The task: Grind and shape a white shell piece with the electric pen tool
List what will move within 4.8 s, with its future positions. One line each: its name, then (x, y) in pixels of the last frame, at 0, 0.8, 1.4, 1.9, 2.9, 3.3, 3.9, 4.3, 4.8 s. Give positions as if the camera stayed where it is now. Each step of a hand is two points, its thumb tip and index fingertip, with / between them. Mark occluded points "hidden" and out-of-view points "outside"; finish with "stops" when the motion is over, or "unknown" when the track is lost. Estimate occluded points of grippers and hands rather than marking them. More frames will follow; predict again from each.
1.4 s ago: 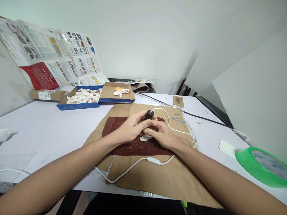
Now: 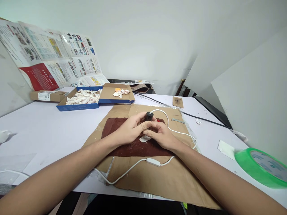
left hand: (155, 121)/(156, 121) (151, 121)/(155, 116) (150, 119)/(151, 116) (153, 116)/(156, 117) (159, 117)/(159, 125) (157, 118)/(159, 125) stops
right hand: (141, 131)/(141, 134) (140, 132)/(140, 130) (141, 128)/(139, 123) (144, 124)/(137, 123) (146, 123)/(137, 120) (146, 123)/(141, 125) (147, 124)/(140, 125) (147, 123)/(142, 126) (148, 124)/(142, 128)

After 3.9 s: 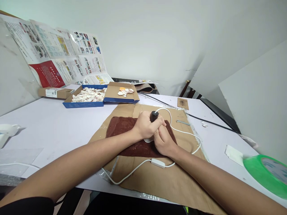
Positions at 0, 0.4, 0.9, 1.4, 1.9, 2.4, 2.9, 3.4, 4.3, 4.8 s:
black electric pen tool with white cord: (153, 119) (153, 118) (154, 118) (153, 118) (153, 119) (153, 118) (152, 120) (156, 124) (163, 129) (181, 120)
white shell piece: (148, 140) (148, 140) (148, 140) (148, 140) (148, 140) (148, 140) (148, 140) (148, 140) (149, 139) (153, 124)
left hand: (162, 119)/(165, 127) (162, 119)/(165, 127) (162, 119)/(166, 127) (163, 120)/(165, 127) (162, 119)/(165, 127) (162, 119)/(165, 127) (164, 125)/(166, 124) (141, 133)/(147, 136) (141, 143)/(146, 139) (145, 131)/(156, 124)
right hand: (153, 124)/(146, 125) (153, 124)/(147, 127) (154, 125)/(148, 129) (154, 125)/(149, 131) (153, 125)/(146, 128) (153, 125)/(145, 126) (150, 125)/(143, 125) (149, 127)/(150, 130) (153, 131)/(153, 132) (166, 118)/(165, 121)

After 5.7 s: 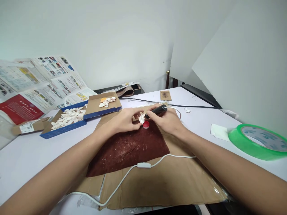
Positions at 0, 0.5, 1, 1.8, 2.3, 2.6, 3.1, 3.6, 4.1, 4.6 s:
black electric pen tool with white cord: (156, 112) (161, 109) (161, 104) (153, 117) (156, 112) (165, 108) (160, 111) stops
white shell piece: (142, 118) (137, 125) (140, 127) (140, 130) (139, 126) (140, 119) (144, 116) (145, 117) (146, 118) (146, 119)
left hand: (139, 123)/(146, 115) (136, 130)/(138, 121) (139, 133)/(141, 122) (139, 136)/(142, 124) (138, 132)/(141, 121) (138, 124)/(144, 116) (141, 121)/(147, 111) (142, 121)/(151, 110) (142, 122)/(151, 113) (143, 123)/(149, 118)
right hand: (148, 111)/(148, 114) (153, 108)/(155, 113) (150, 105)/(149, 103) (148, 120)/(143, 115) (149, 112)/(146, 110) (154, 107)/(154, 110) (151, 110)/(149, 111) (151, 111)/(148, 112) (151, 112)/(149, 113) (151, 112)/(148, 115)

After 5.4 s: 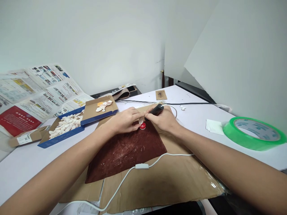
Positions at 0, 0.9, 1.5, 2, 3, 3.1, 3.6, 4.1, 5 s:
black electric pen tool with white cord: (154, 112) (154, 114) (144, 137) (141, 143) (140, 140) (140, 139) (141, 144) (139, 151) (139, 141)
white shell piece: (141, 120) (130, 134) (128, 141) stops
left hand: (139, 124)/(145, 120) (128, 140)/(133, 128) (125, 148)/(131, 133) (126, 148)/(131, 132) (124, 148)/(132, 142) (121, 149)/(132, 140) (123, 148)/(132, 141) (122, 147)/(132, 139) (123, 147)/(131, 143)
right hand: (147, 114)/(146, 117) (142, 116)/(141, 116) (131, 140)/(133, 140) (129, 145)/(130, 144) (127, 141)/(132, 144) (126, 142)/(132, 143) (127, 145)/(132, 145) (126, 149)/(130, 150) (125, 143)/(131, 145)

